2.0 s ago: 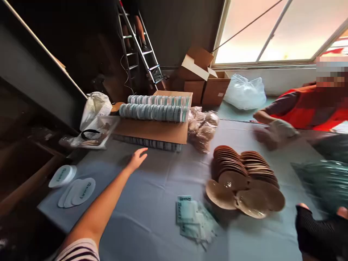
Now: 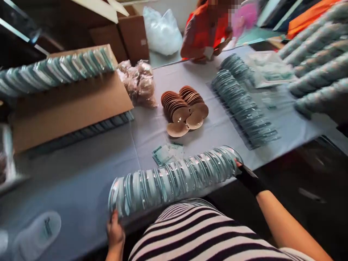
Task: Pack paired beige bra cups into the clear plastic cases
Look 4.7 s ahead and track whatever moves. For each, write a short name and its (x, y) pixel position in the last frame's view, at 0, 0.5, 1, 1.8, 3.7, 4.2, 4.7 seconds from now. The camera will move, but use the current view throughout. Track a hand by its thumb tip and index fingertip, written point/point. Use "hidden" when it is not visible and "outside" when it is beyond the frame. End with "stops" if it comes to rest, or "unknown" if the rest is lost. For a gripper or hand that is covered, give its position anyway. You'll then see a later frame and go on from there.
row of clear plastic cases: (175, 180) (202, 164) (199, 161) (205, 163) stops
pair of beige bra cups: (186, 125) (186, 125) (186, 125) (202, 159) (219, 193) (204, 189) (197, 199)
right hand: (233, 163)/(227, 161) (242, 148)/(237, 148) (205, 128)/(201, 123) (203, 150)/(203, 149) (236, 204)/(235, 208) (209, 187)/(198, 173) (202, 189)/(194, 187)

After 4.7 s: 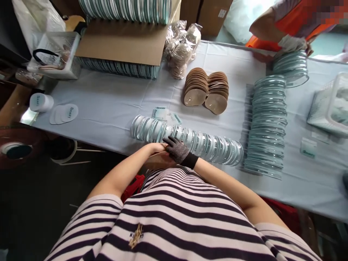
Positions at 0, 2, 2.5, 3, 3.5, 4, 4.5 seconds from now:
pair of beige bra cups: (161, 159) (190, 124) (224, 140) (224, 146) (247, 171) (228, 172) (232, 164)
small teal-labelled sachet: hidden (187, 129) (222, 149) (219, 156) hidden hidden hidden
left hand: (173, 149)/(173, 147) (190, 125)/(193, 128) (219, 133)/(218, 133) (224, 144)/(217, 141) (229, 158)/(234, 155) (227, 160)/(236, 154) (225, 162)/(240, 147)
right hand: (168, 152)/(164, 148) (197, 129)/(200, 119) unknown

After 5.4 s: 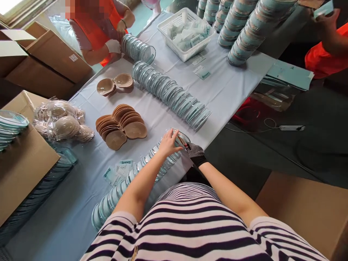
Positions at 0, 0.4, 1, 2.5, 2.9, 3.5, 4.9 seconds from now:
small stack of beige bra cups: hidden hidden (121, 138) (127, 127) (125, 139) (127, 143) (124, 145)
pair of beige bra cups: hidden hidden hidden hidden hidden (129, 138) (123, 176)
left hand: (182, 149)/(178, 131) (183, 147)/(180, 132) (119, 166)/(116, 159) (122, 139)/(120, 130) unknown
right hand: (186, 146)/(184, 146) (186, 138)/(186, 134) (144, 138)/(142, 129) (125, 137)/(124, 137) (133, 139)/(132, 137) (137, 139)/(135, 137) (118, 164)/(122, 167)

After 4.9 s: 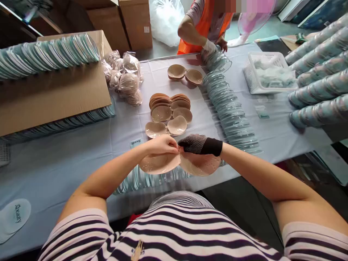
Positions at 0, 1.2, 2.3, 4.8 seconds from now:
pair of beige bra cups: (179, 160) (193, 223) (169, 197) (160, 187)
left hand: (177, 151)/(175, 153) (191, 213)/(188, 211) (163, 197)/(170, 187) (146, 172)/(157, 172)
right hand: (180, 147)/(179, 151) (190, 211)/(189, 208) (173, 186)/(171, 184) (164, 167)/(162, 166)

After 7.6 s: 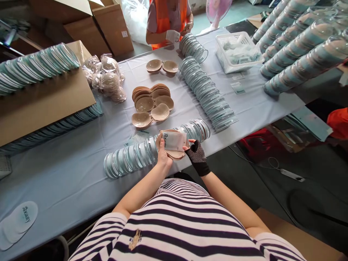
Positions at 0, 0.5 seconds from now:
small teal-labelled sachet: (175, 141) (173, 149)
right hand: (184, 145)/(189, 142) (176, 142)/(176, 133)

